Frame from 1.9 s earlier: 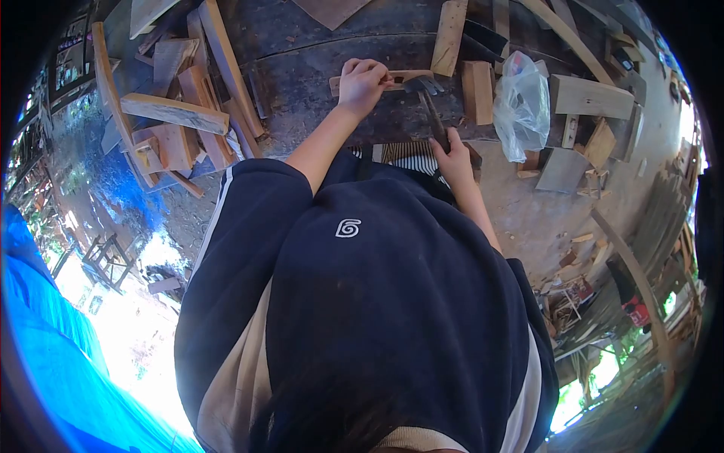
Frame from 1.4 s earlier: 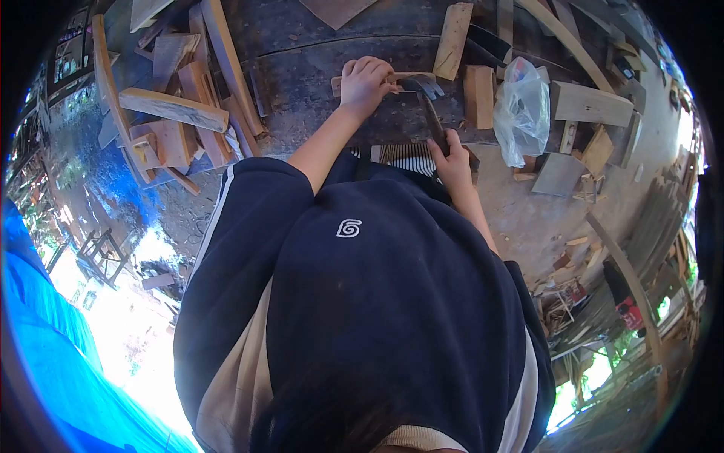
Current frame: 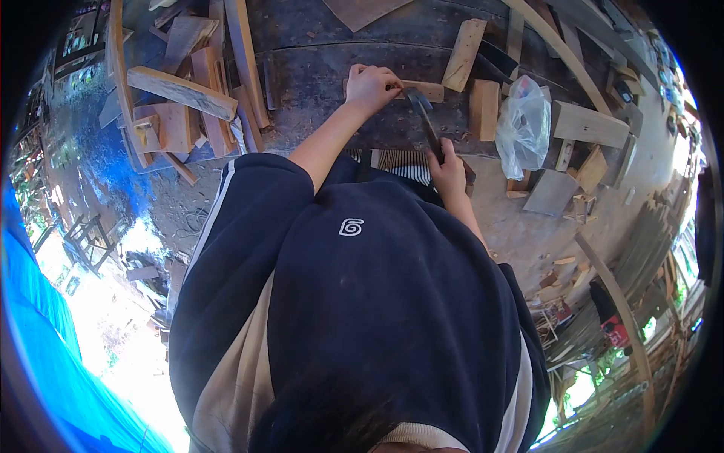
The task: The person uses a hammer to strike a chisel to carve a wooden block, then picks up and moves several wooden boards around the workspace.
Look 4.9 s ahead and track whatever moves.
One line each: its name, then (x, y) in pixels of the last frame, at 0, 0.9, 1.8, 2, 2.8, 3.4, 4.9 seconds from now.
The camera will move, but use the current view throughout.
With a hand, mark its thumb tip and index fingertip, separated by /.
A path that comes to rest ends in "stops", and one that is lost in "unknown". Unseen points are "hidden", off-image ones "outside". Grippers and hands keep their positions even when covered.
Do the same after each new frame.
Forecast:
claw hammer: (428, 125) (438, 128) (443, 123) stops
left hand: (398, 90)/(397, 88) (400, 93)/(399, 88) outside outside (313, 79)/(314, 73) (314, 97)/(318, 92) (402, 78)/(400, 71)
right hand: (429, 150)/(439, 142) (438, 153)/(447, 146) (444, 154)/(454, 151) (443, 155)/(454, 152) (445, 149)/(456, 147) (432, 155)/(445, 153) (439, 151)/(447, 150)

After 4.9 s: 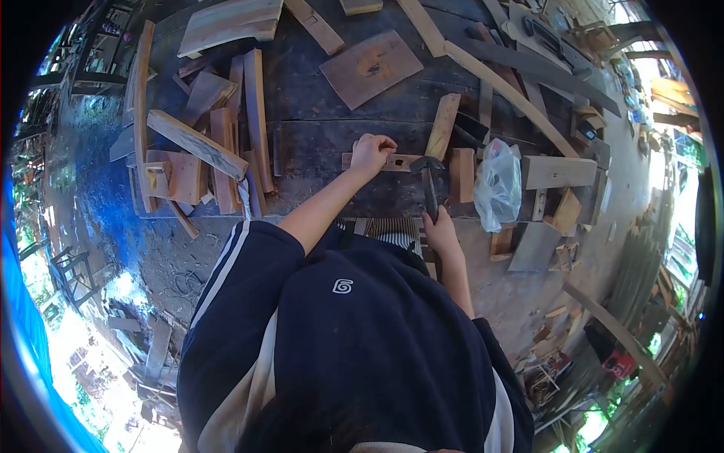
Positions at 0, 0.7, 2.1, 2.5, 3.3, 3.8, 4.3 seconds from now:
claw hammer: (430, 189) (440, 194) (430, 191) (427, 189) (435, 211) stops
left hand: (392, 151)/(391, 144) (408, 163)/(406, 160) (409, 166)/(411, 156) (406, 164)/(408, 154) (378, 48)/(377, 48) (391, 55)/(387, 51) (412, 159)/(415, 151)
right hand: (425, 213)/(432, 212) (432, 219)/(436, 222) (424, 215)/(432, 217) (424, 213)/(432, 213) (433, 235)/(441, 235) stops

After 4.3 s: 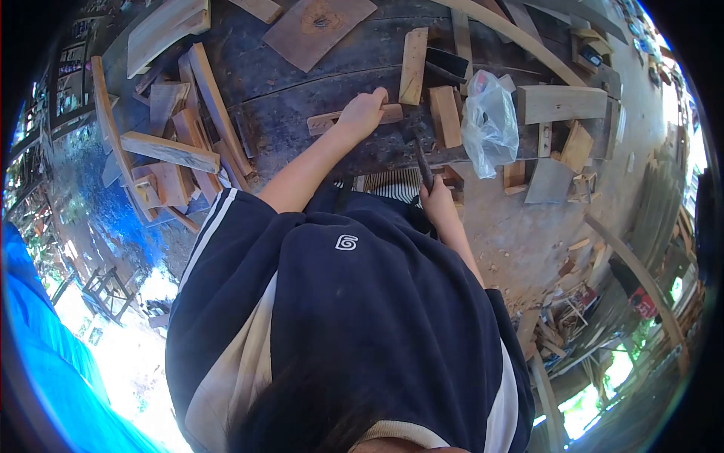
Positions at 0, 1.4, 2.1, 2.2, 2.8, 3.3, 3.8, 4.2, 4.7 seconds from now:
claw hammer: (421, 155) (424, 162) (424, 163) (423, 162) (421, 144) (413, 143) (413, 143) (413, 143) (414, 150)
left hand: (381, 111)/(382, 101) (394, 113)/(393, 107) (393, 120)/(393, 110) (394, 119)/(393, 110) (364, 89)/(363, 82) (327, 31)/(321, 24) (316, 21)/(312, 15) (319, 30)/(316, 24) (340, 62)/(337, 54)
right hand: (422, 185)/(431, 183) (424, 186)/(431, 183) (423, 187)/(430, 183) (423, 186)/(430, 184) (421, 168)/(429, 164) (415, 168)/(423, 164) (415, 166)/(424, 164) (416, 166)/(424, 161) (414, 175)/(423, 169)

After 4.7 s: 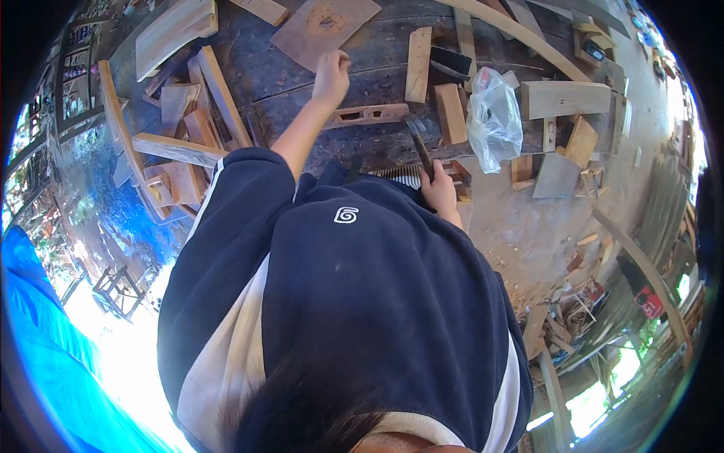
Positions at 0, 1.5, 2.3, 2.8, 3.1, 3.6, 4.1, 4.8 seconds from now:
claw hammer: (421, 146) (435, 151) (431, 144) (428, 143) (428, 141) (433, 146) (426, 153) (425, 152)
slotted wooden piece: (363, 116) (365, 119) (363, 118) (368, 117) (364, 117) (355, 106) stops
left hand: (346, 62)/(344, 55) (409, 115)/(415, 104) (406, 117)/(413, 95) (357, 107)/(354, 96) (355, 122)/(351, 117) (343, 120)/(342, 113) (348, 127)/(346, 121) (347, 114)/(349, 100)

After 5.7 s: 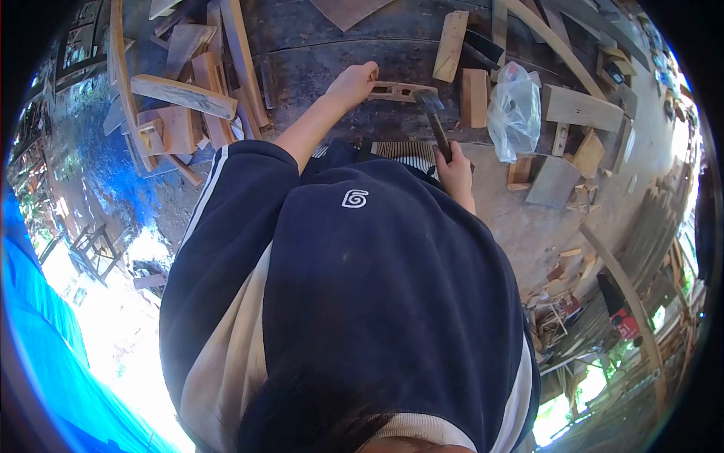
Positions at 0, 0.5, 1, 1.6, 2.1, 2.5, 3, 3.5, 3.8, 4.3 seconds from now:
claw hammer: (436, 123) (436, 124) (425, 112) (410, 107) (416, 109) (418, 112) (413, 104) (415, 110) (417, 115) (410, 111)
right hand: (437, 149)/(444, 149) (438, 148)/(446, 150) (425, 136)/(434, 134) (417, 131)/(427, 129) (416, 130)/(425, 127) (419, 132)/(427, 125) (417, 129)/(424, 123) (412, 132)/(422, 128) stops

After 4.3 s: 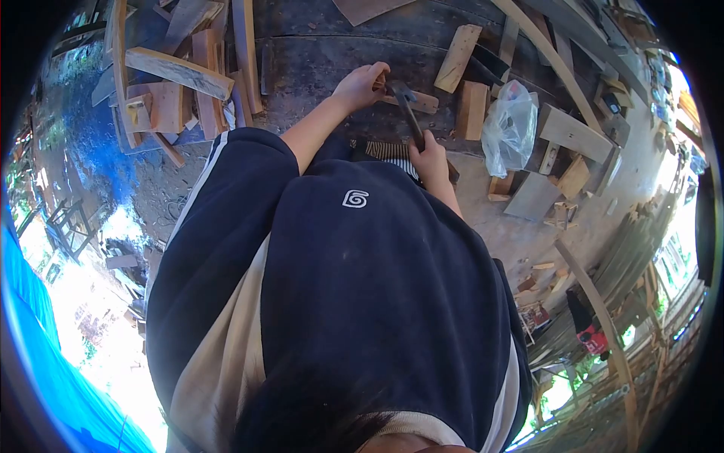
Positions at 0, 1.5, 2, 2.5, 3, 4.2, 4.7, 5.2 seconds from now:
claw hammer: (409, 116) (405, 120) (405, 118) (406, 117) (401, 114) (370, 115) (376, 120) (412, 124)
left hand: (385, 90)/(387, 72) (383, 93)/(391, 83) (385, 97)/(391, 83) (381, 94)/(391, 82) (359, 98)/(361, 78) (348, 98)/(354, 82) (350, 100)/(354, 82) (354, 101)/(356, 81)
right hand: (413, 139)/(421, 136) (408, 146)/(415, 140) (408, 145)/(415, 139) (407, 143)/(415, 137) (403, 139)/(412, 135) (376, 141)/(385, 134) (382, 148)/(391, 138) (409, 155)/(417, 147)

